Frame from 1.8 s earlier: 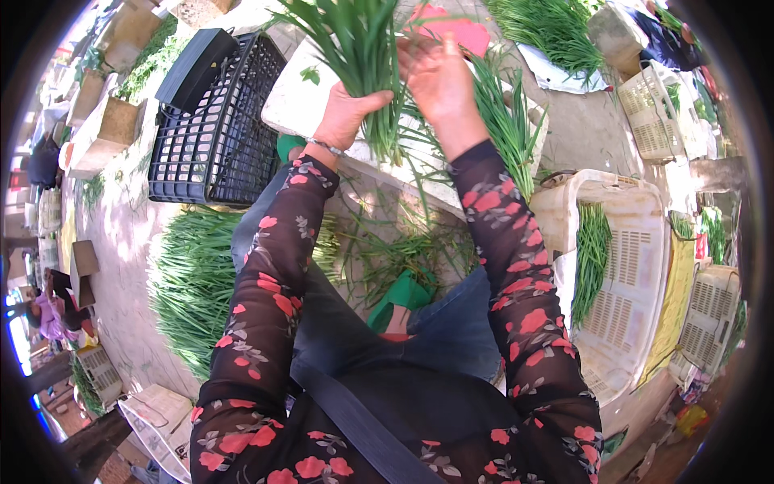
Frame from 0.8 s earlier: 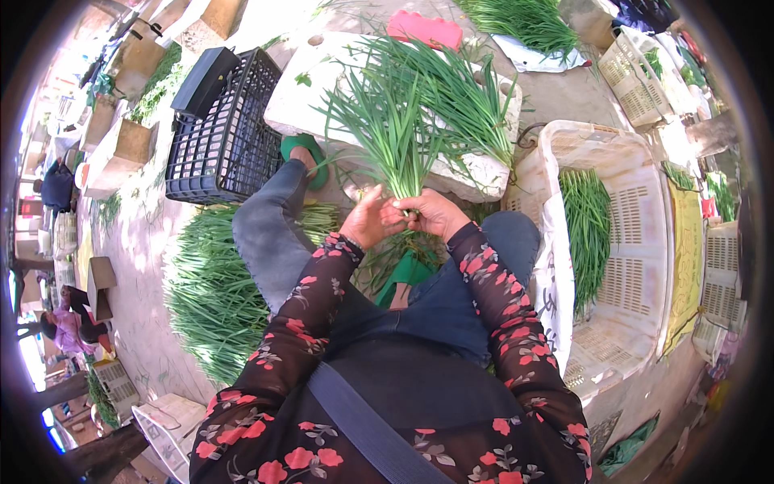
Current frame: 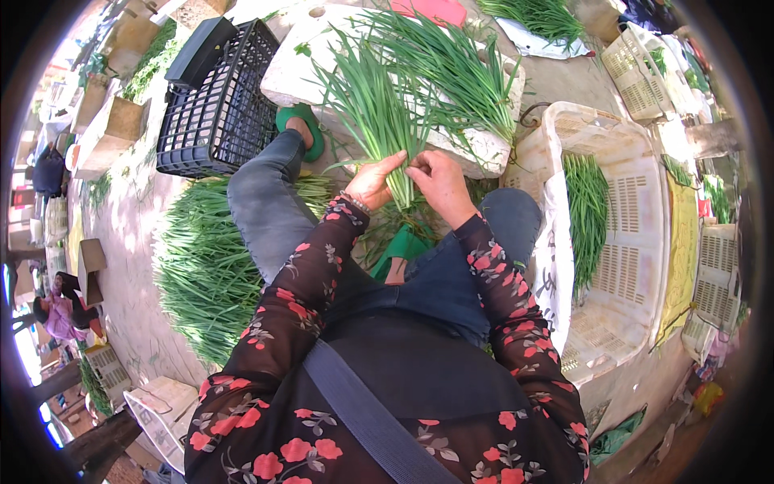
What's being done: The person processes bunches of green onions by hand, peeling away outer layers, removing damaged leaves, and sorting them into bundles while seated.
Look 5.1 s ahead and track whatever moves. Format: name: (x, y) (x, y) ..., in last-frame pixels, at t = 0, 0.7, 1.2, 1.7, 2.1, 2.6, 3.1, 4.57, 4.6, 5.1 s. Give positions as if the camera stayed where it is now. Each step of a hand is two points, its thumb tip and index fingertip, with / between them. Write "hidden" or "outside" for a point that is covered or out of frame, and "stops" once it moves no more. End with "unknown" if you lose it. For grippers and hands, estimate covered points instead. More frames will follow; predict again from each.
bunch of green onions: (381, 127) (382, 117) (402, 118) (407, 118) (442, 203) (432, 197) (421, 213) stops
left hand: (399, 155)/(410, 155) (399, 180)/(405, 170) (405, 206)/(409, 190) (399, 203)/(401, 194) (373, 176)/(391, 160) (348, 167)/(370, 148) (344, 173)/(369, 158) stops
right hand: (411, 173)/(418, 166) (449, 173)/(447, 176) (468, 178)/(464, 176) (469, 179)/(465, 177) (493, 143)/(464, 136) (523, 156)/(497, 148) (545, 261)/(543, 260) (534, 240)/(530, 235) (532, 240)/(529, 235) (518, 239)/(520, 237)

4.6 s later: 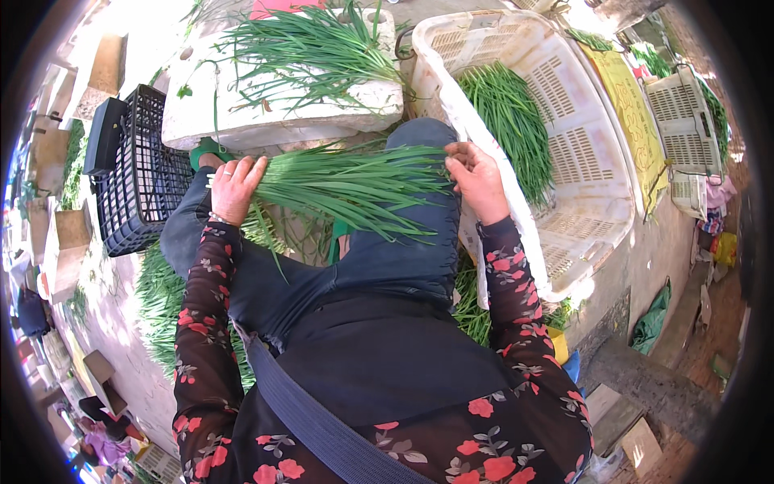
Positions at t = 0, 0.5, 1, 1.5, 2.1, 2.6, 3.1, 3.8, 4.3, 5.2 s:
bunch of green onions: (336, 184) (335, 183) (327, 179) (206, 239) (199, 265) stops
left hand: (252, 179)/(263, 156) (250, 179)/(263, 157) (241, 176)/(253, 151) (149, 287)/(145, 260) (152, 314)/(145, 288) (153, 316)/(147, 290) (155, 318)/(148, 293) (156, 320)/(149, 295) stops
right hand: (453, 158)/(449, 155) (437, 163)/(440, 160) (414, 128)/(411, 129) (348, 139)/(339, 137) (260, 222)/(263, 224) (248, 215)/(250, 217) (243, 193)/(247, 187) (252, 213)/(253, 213) (248, 233)/(248, 229) (312, 169)/(311, 166)

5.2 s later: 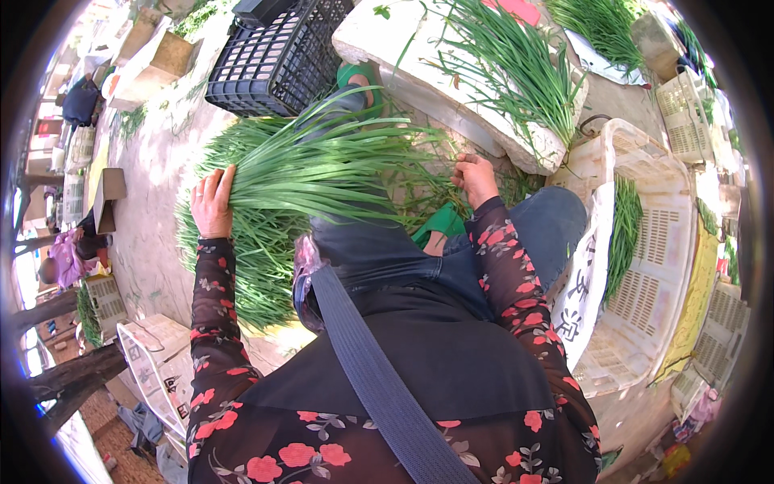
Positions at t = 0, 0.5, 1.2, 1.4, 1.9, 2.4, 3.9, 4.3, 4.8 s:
bunch of green onions: (300, 172) (278, 91) (326, 187) (330, 198) (326, 202) (329, 201) (315, 201) (316, 209) (178, 195)
left hand: (218, 193)/(230, 163) (246, 172)/(255, 151) (276, 267)/(282, 257) (274, 277)/(273, 271) (271, 277)/(264, 273) (274, 277)/(260, 276) (272, 287)/(279, 278) (271, 287)/(277, 281) (212, 229)/(220, 214)
right hand: (455, 162)/(455, 158) (448, 177)/(439, 174) (461, 158)/(475, 158) (465, 149)/(473, 150) (382, 117)/(382, 104) (385, 90)/(385, 86) (458, 164)/(464, 164) (445, 159)/(443, 161) (454, 186)/(463, 188)

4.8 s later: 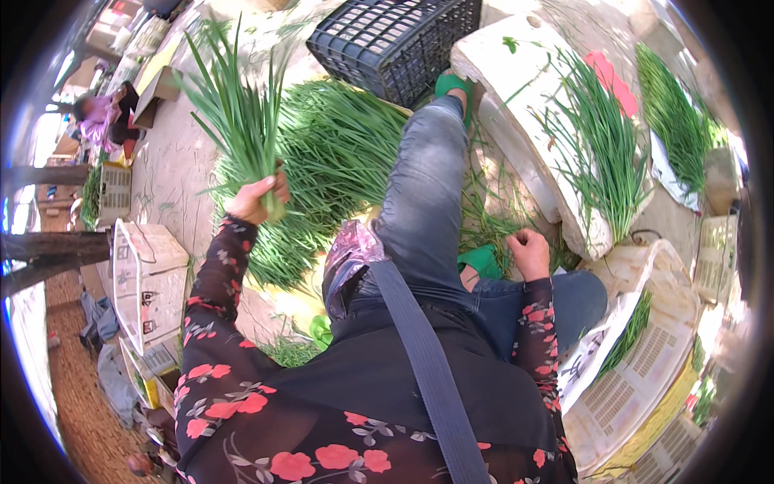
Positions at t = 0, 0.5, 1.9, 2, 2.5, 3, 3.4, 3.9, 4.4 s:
bunch of green onions: (248, 127) (367, 163) hidden hidden hidden hidden hidden hidden hidden
loose bunch of green onions: (599, 145) (599, 145) (599, 145) (599, 145) (603, 152) (595, 151) (607, 146) (562, 137) (615, 89)
left hand: (270, 177)/(283, 165) (411, 190)/(411, 191) (497, 117)/(499, 108) (503, 138)/(507, 126) (498, 163)/(502, 152) (536, 189)/(540, 182) (614, 157)/(611, 175) (581, 116)/(585, 126) (632, 120)/(634, 109)
right hand: (510, 237)/(515, 241) (518, 269)/(514, 265) (454, 297)/(456, 293) (457, 299)/(458, 296) (607, 218)/(622, 222) (600, 219)/(611, 218) (617, 206)/(616, 204) (573, 230)/(592, 220) (636, 104)/(651, 82)

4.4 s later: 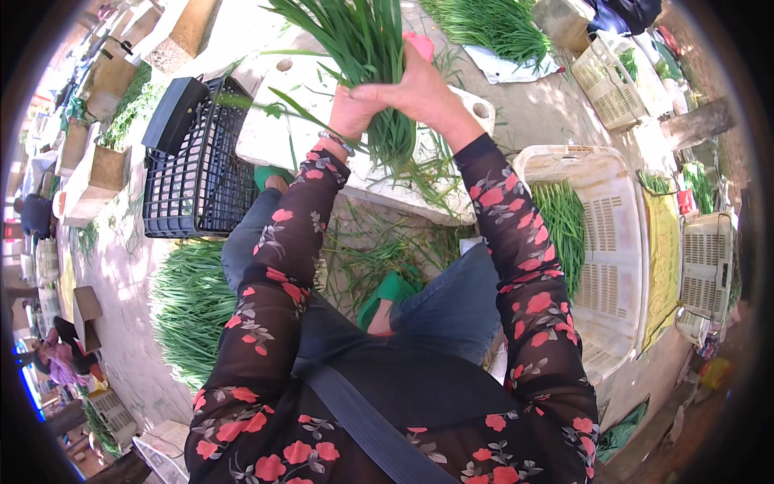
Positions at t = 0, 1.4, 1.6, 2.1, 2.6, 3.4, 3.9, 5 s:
loose bunch of green onions: (373, 67) (384, 247) (375, 230) (358, 226) (354, 237) (360, 251) (339, 246) (332, 248)
left hand: (390, 93)/(388, 78) (364, 194)/(394, 193) (367, 199)/(416, 198) (346, 245)/(395, 234) (332, 271)/(387, 239) (355, 295)/(385, 276) (336, 281)/(357, 267) (332, 274)/(349, 268)
right hand: (359, 95)/(370, 45) (376, 265)/(367, 245) (367, 292)/(345, 282) (447, 213)/(446, 206) (447, 177)/(455, 139) (439, 215)/(439, 200) (602, 118)/(598, 120) (385, 184)/(387, 161)

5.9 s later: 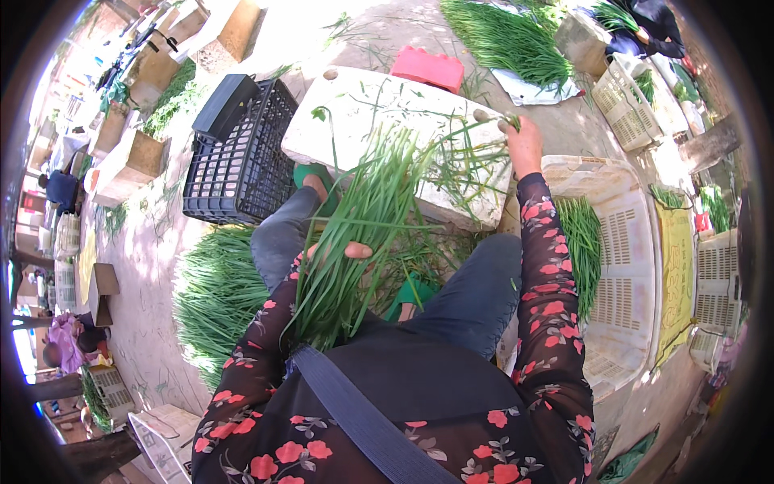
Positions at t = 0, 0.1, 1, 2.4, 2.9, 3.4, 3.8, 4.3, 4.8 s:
loose bunch of green onions: (357, 230) (349, 230) (337, 223) (353, 235) (358, 235) (363, 241) (369, 244) (369, 242) (368, 238)
left hand: (360, 249)/(373, 248) (354, 247)/(368, 244) (336, 237)/(359, 230) (356, 252)/(387, 221) (376, 255)/(396, 225) (381, 266)/(392, 233) (376, 269)/(387, 239) (358, 250)/(375, 228) (345, 233)/(376, 221)
right hand: (511, 125)/(512, 123) (523, 143)/(524, 139) (457, 166)/(458, 160) (405, 164)/(409, 157) (409, 167)/(406, 158) (456, 70)/(448, 70) (418, 153)/(423, 143) (424, 129)/(425, 126) (443, 87)/(438, 95)

